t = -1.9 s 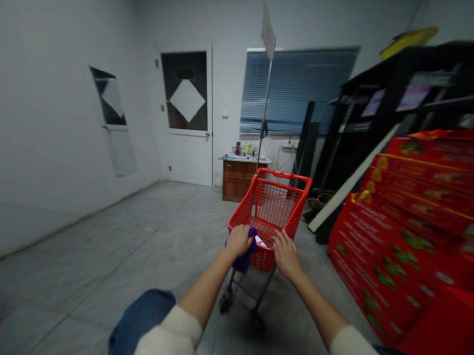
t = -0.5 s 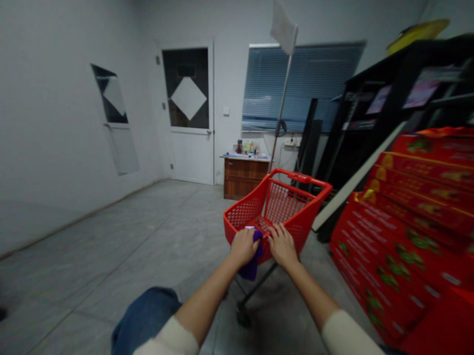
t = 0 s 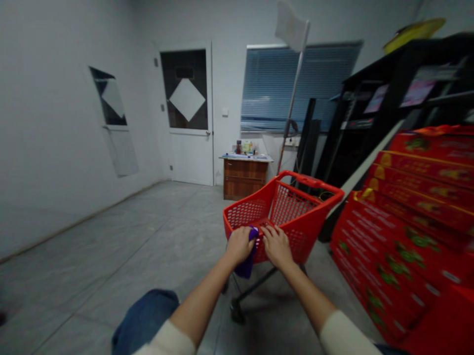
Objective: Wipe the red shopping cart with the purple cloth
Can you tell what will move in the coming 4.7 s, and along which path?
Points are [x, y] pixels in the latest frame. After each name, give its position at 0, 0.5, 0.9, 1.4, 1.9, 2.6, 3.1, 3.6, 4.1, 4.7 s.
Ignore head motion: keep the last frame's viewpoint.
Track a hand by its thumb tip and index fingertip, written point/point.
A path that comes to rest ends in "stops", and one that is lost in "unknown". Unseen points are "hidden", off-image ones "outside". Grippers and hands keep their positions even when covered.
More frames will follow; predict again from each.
red shopping cart: [278, 219] [283, 222] [288, 225] [291, 227] [290, 228] [282, 226] [274, 227] [272, 229] [271, 228] [268, 227]
purple cloth: [248, 254] [249, 247] [248, 247] [246, 248] [247, 247] [256, 245] [249, 244] [244, 244] [251, 242] [245, 242]
left hand: [252, 239]/[252, 233] [253, 229]/[249, 226] [251, 229]/[248, 227] [250, 229]/[247, 226] [253, 228]/[249, 225] [261, 229]/[259, 224] [254, 227]/[252, 223] [252, 227]/[250, 221] [257, 223]/[253, 220] [252, 222]/[248, 218]
right hand: [265, 236]/[262, 227] [269, 233]/[265, 224] [268, 235]/[265, 226] [267, 236]/[263, 227] [279, 234]/[278, 225] [271, 234]/[267, 224] [270, 234]/[266, 225] [274, 232]/[269, 222] [277, 233]/[272, 223] [281, 231]/[278, 220]

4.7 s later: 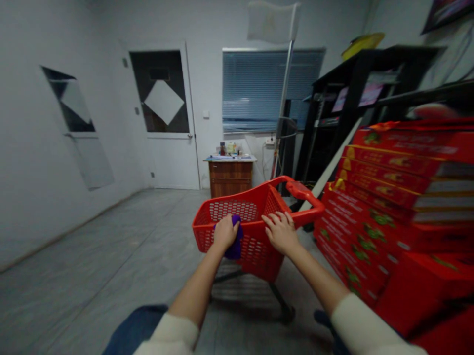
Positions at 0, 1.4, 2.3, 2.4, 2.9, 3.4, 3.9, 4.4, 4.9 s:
red shopping cart: [254, 225] [253, 226] [253, 221] [251, 221] [252, 219] [256, 218] [251, 215] [250, 210] [252, 209]
purple cloth: [234, 242] [243, 238] [252, 241] [244, 241] [248, 241] [256, 238] [256, 236] [260, 228] [260, 224]
left hand: [239, 222]/[235, 218] [249, 220]/[246, 217] [255, 222]/[253, 216] [248, 222]/[246, 218] [250, 220]/[248, 216] [259, 217]/[256, 215] [257, 216]/[255, 212] [263, 210]/[261, 206] [264, 207]/[261, 203]
right hand: [266, 226]/[263, 217] [265, 228]/[262, 217] [267, 230]/[263, 219] [266, 231]/[263, 219] [281, 220]/[278, 214] [282, 218]/[277, 214] [292, 211]/[289, 206] [290, 205]/[287, 206] [286, 204]/[285, 205]

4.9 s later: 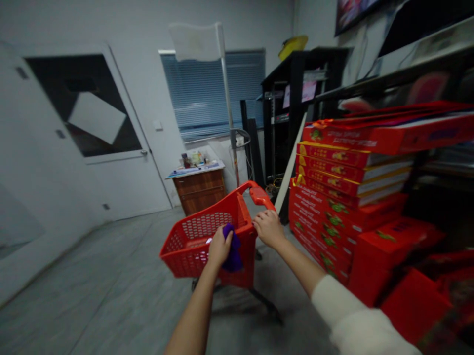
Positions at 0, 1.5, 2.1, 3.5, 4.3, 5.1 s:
red shopping cart: [220, 237] [216, 233] [216, 229] [220, 229] [226, 228] [225, 231]
purple cloth: [232, 250] [230, 249] [237, 248] [225, 255] [214, 250] [204, 246]
left hand: [232, 230]/[230, 225] [230, 228]/[228, 222] [234, 229]/[232, 220] [224, 236]/[224, 226] [216, 234]/[210, 226] [209, 227]/[201, 222]
right hand: [253, 221]/[253, 222] [246, 227]/[243, 220] [250, 219]/[244, 210] [242, 220]/[240, 210] [243, 220]/[238, 212] [239, 223]/[237, 213]

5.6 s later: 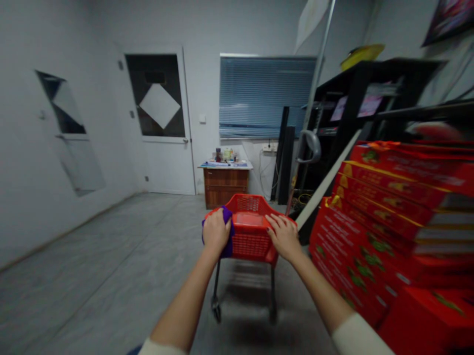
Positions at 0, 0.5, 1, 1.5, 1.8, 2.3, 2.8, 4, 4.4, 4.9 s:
purple cloth: [224, 233] [227, 231] [230, 230] [236, 229] [234, 229] [232, 225] [235, 230] [226, 241] [217, 234] [213, 230]
left hand: [230, 216]/[224, 209] [231, 215]/[226, 209] [238, 216]/[233, 208] [242, 215]/[239, 207] [241, 213]/[238, 206] [238, 212]/[235, 204] [243, 217]/[240, 208] [234, 224]/[237, 214] [229, 227]/[230, 215] [219, 229]/[217, 215]
right hand: [270, 226]/[268, 215] [270, 227]/[266, 216] [265, 227]/[262, 218] [269, 228]/[266, 219] [266, 229]/[262, 221] [263, 231]/[259, 222] [271, 231]/[277, 217] [248, 233]/[254, 217] [248, 233]/[247, 224] [234, 237]/[235, 228]

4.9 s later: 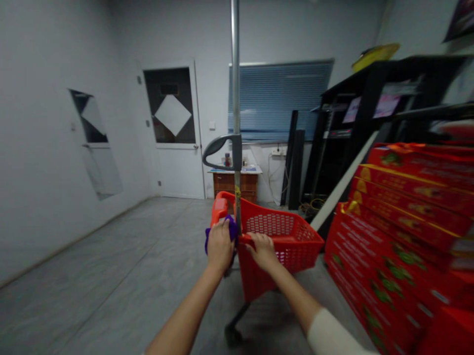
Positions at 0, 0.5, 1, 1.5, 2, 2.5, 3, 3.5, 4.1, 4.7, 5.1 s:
red shopping cart: [267, 242] [266, 244] [266, 246] [265, 247] [266, 245] [262, 250] [264, 250] [260, 245] [258, 243] stops
purple cloth: [226, 235] [229, 243] [246, 252] [246, 255] [235, 252] [228, 248] [227, 245] [234, 250] [255, 259] [255, 259] [267, 264]
left hand: [231, 233]/[229, 220] [230, 252]/[235, 238] [252, 242]/[253, 236] [253, 240]/[249, 234] [246, 237]/[240, 233] [237, 235]/[232, 229] [240, 235]/[233, 230] [246, 236]/[239, 232] [260, 242]/[254, 238] [263, 243]/[255, 238] [272, 247]/[265, 241]
right hand: [246, 242]/[247, 233] [253, 254]/[249, 238] [269, 257]/[261, 241] [265, 262]/[258, 245] [262, 253]/[256, 245] [255, 249]/[252, 249] [256, 249]/[253, 248] [270, 251]/[268, 255] [270, 250]/[269, 254] [281, 252]/[278, 257] [284, 253]/[281, 257]

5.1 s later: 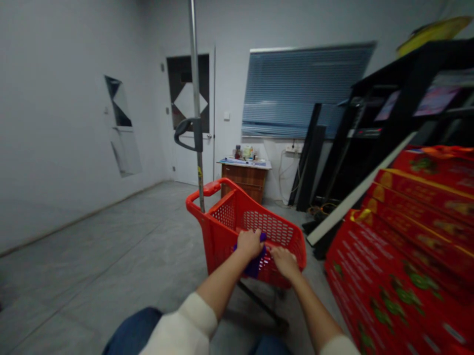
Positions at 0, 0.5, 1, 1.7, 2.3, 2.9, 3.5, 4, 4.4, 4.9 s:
red shopping cart: [247, 237] [245, 236] [241, 236] [241, 231] [242, 230] [241, 226] [243, 225] [243, 226] [244, 225] [247, 224]
purple cloth: [254, 257] [256, 260] [242, 256] [252, 267] [248, 261] [235, 264] [234, 270] [227, 268] [235, 268] [227, 268]
left hand: [263, 242]/[257, 235] [265, 246]/[260, 239] [253, 243]/[248, 236] [262, 253]/[258, 244] [259, 248]/[255, 241] [247, 254]/[246, 246] [243, 252]/[240, 246] [237, 251]/[233, 245] [242, 252]/[239, 244] [236, 249]/[232, 243]
right hand: [274, 250]/[271, 253] [277, 254]/[275, 256] [271, 263]/[266, 264] [264, 266]/[260, 260] [267, 266]/[268, 265] [262, 255]/[264, 256] [250, 257]/[252, 259] [248, 259]/[248, 260] [248, 259]/[247, 255] [242, 259]/[241, 256]

